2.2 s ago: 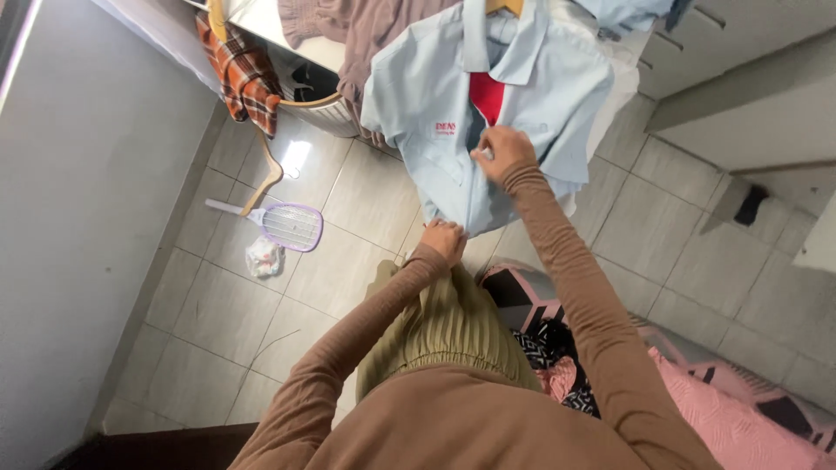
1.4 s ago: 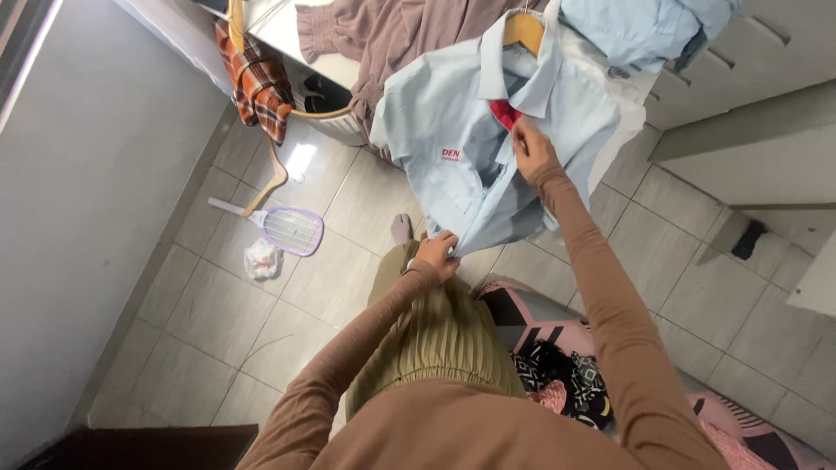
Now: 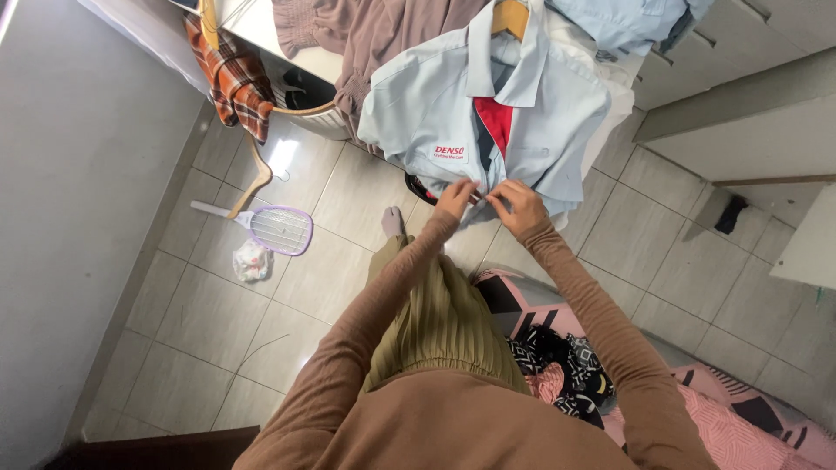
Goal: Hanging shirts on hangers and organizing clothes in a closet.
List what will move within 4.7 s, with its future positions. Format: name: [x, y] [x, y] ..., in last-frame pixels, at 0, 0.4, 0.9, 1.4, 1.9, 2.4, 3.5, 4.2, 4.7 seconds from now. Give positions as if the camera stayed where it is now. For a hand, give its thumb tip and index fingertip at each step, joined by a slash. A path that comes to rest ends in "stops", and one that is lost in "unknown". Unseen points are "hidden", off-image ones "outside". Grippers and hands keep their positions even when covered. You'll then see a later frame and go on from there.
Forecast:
left hand: [481, 194]/[478, 190] [479, 203]/[474, 196] [469, 204]/[464, 205] [473, 169]/[471, 183] [482, 232]/[470, 231] [478, 233]/[467, 231] [471, 178]/[460, 179] [468, 172]/[466, 177] [464, 171]/[463, 178]
right hand: [488, 198]/[494, 196] [485, 206]/[488, 203] [482, 185]/[489, 184] [480, 217]/[482, 212] [493, 195]/[499, 194] [488, 212]/[493, 209] [481, 221]/[484, 211] stops

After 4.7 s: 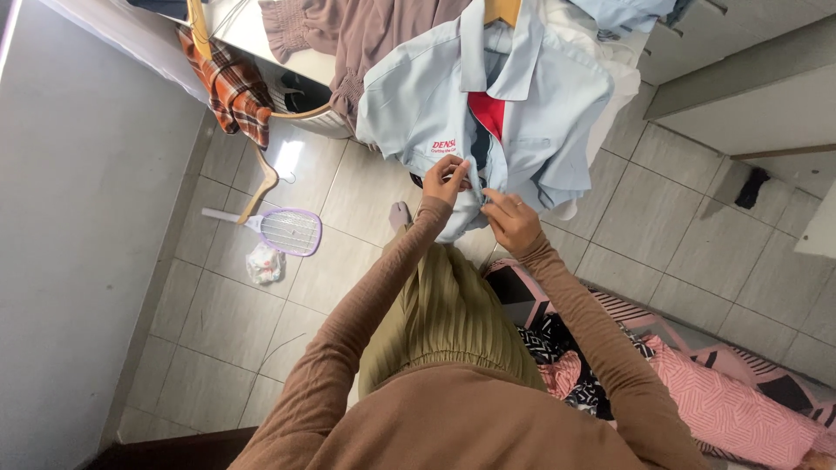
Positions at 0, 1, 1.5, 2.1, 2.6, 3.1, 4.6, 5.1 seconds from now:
light blue DENSO shirt on wooden hanger: [482, 117] [486, 114] [496, 125] [492, 113] [511, 138] [686, 231] outside outside
left hand: [466, 162]/[466, 169] [479, 208]/[474, 191] [495, 233]/[489, 233] [454, 177]/[455, 174] [474, 108]/[478, 88] [703, 181]/[730, 152] outside outside
right hand: [487, 212]/[488, 206] [491, 202]/[492, 194] [508, 134]/[514, 125] [539, 71]/[555, 33] [581, 131]/[595, 106] [724, 282]/[770, 307] outside outside

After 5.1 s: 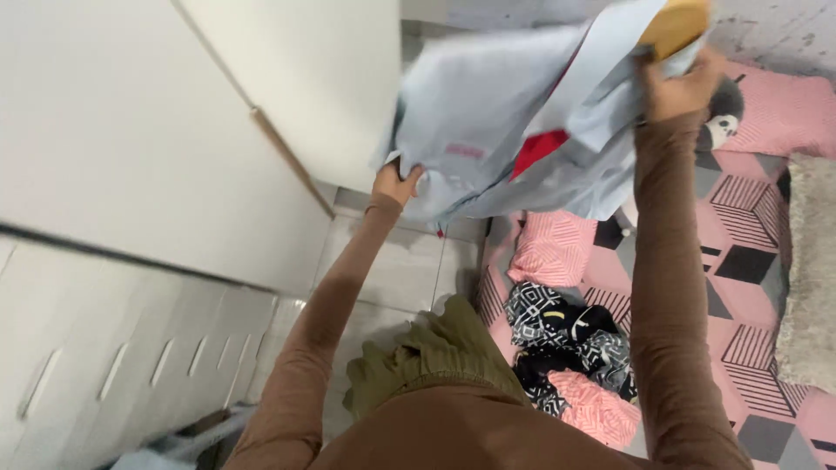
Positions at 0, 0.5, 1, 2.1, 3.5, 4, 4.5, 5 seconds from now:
light blue DENSO shirt on wooden hanger: [522, 137] [562, 77] [489, 60] [175, 234] [208, 107] [208, 107] [208, 107] hidden
left hand: [424, 172]/[410, 163] [411, 108]/[410, 104] [397, 61]/[382, 56] outside [152, 208]/[109, 230] [332, 238]/[304, 227] [438, 341]/[437, 339] [618, 458]/[599, 437]
right hand: [640, 57]/[663, 41] outside outside [52, 121]/[15, 83] [317, 111]/[341, 47] [377, 183]/[378, 180] [415, 292]/[417, 288] [531, 387]/[529, 384]

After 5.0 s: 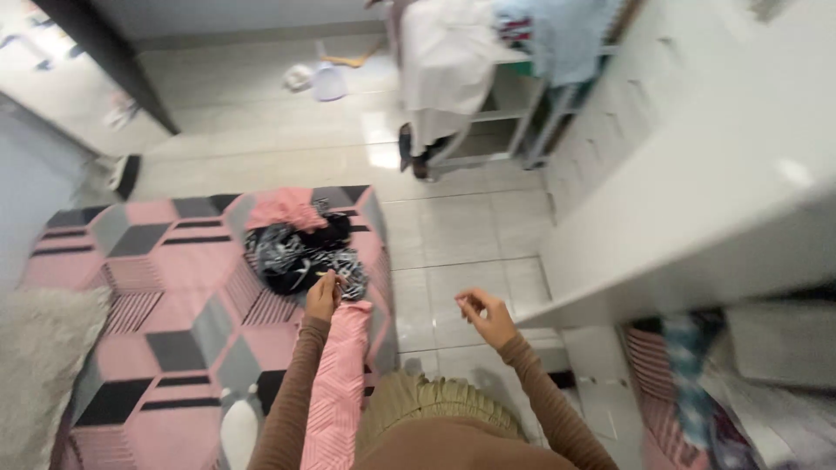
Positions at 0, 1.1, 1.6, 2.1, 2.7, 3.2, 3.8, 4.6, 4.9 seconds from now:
light blue trousers: [572, 33] [572, 33] [572, 33] [572, 33] [572, 33] outside [497, 32] outside outside
left hand: [330, 272]/[346, 286] [317, 49]/[344, 68] outside outside outside outside outside outside outside
right hand: [459, 302]/[457, 304] [423, 30]/[421, 37] outside outside outside outside outside outside outside

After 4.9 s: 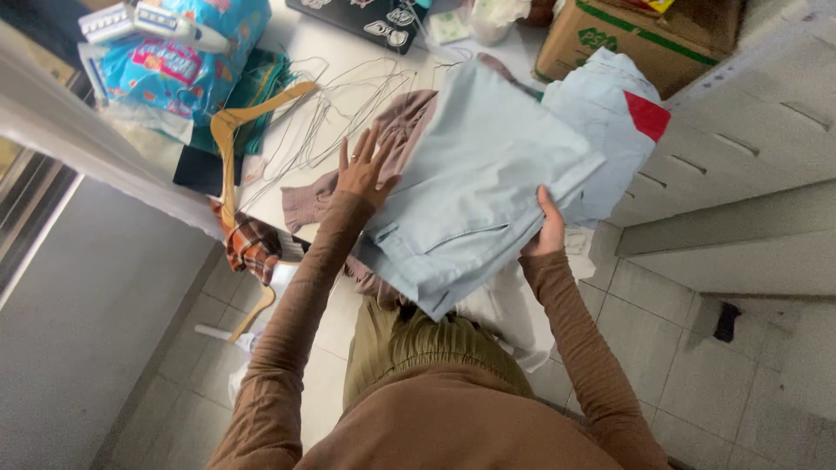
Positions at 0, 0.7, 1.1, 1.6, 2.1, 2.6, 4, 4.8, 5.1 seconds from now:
light blue trousers: [477, 189] [466, 186] [457, 184] [462, 189] [466, 189] [355, 246] [282, 252] [307, 262] [311, 254]
thin wire hanger: hidden hidden hidden hidden hidden hidden [428, 171] [379, 183] [374, 182]
left hand: [399, 178]/[394, 134] [402, 277]/[403, 270] [408, 245]/[377, 206] [400, 227]/[379, 219] [422, 245]/[413, 243] [258, 315]/[273, 298] [246, 247]/[255, 237] [270, 234]/[277, 227] [275, 225]/[277, 218]
right hand: [543, 190]/[530, 188] [434, 269]/[422, 251] [436, 201]/[431, 191] [458, 248]/[455, 237] [447, 286]/[439, 270] [451, 260]/[466, 212] [419, 141]/[415, 144] [366, 154]/[368, 148] [355, 156]/[361, 158]

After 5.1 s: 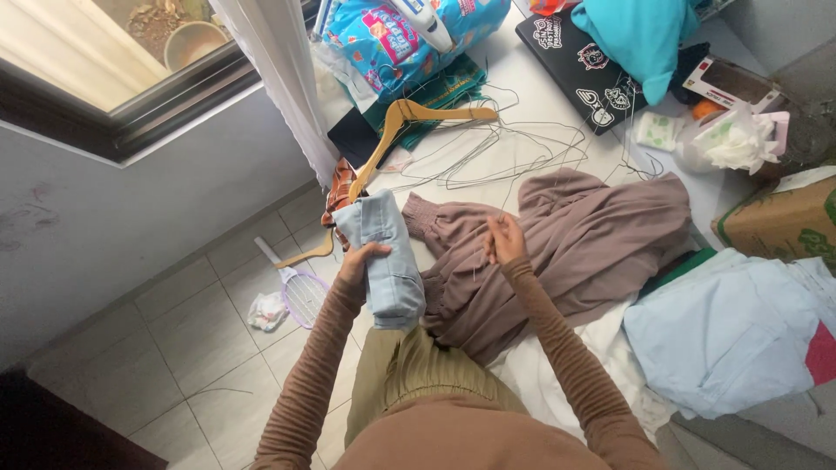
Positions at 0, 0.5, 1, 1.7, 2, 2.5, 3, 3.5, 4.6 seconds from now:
light blue trousers: [384, 258] [370, 267] [345, 297] [341, 296] [367, 298] [432, 311] [446, 277] [427, 368] [435, 341]
thin wire hanger: [486, 255] [560, 323] [554, 294] [505, 372] [467, 334] [460, 302] [470, 371] [493, 366] [517, 343]
left hand: [383, 248]/[387, 236] [365, 252]/[377, 255] [344, 287]/[351, 277] [337, 310]/[349, 295] [370, 315]/[382, 301] [447, 318]/[452, 291] [488, 320]/[495, 300] [409, 299]/[405, 275] [404, 254]/[393, 235]
right hand: [487, 221]/[490, 226] [566, 299]/[571, 296] [535, 240]/[552, 246] [531, 309]/[545, 280] [521, 283]/[485, 265] [529, 294]/[477, 283] [538, 369]/[477, 321] [584, 371]/[511, 332] [617, 324]/[540, 305]

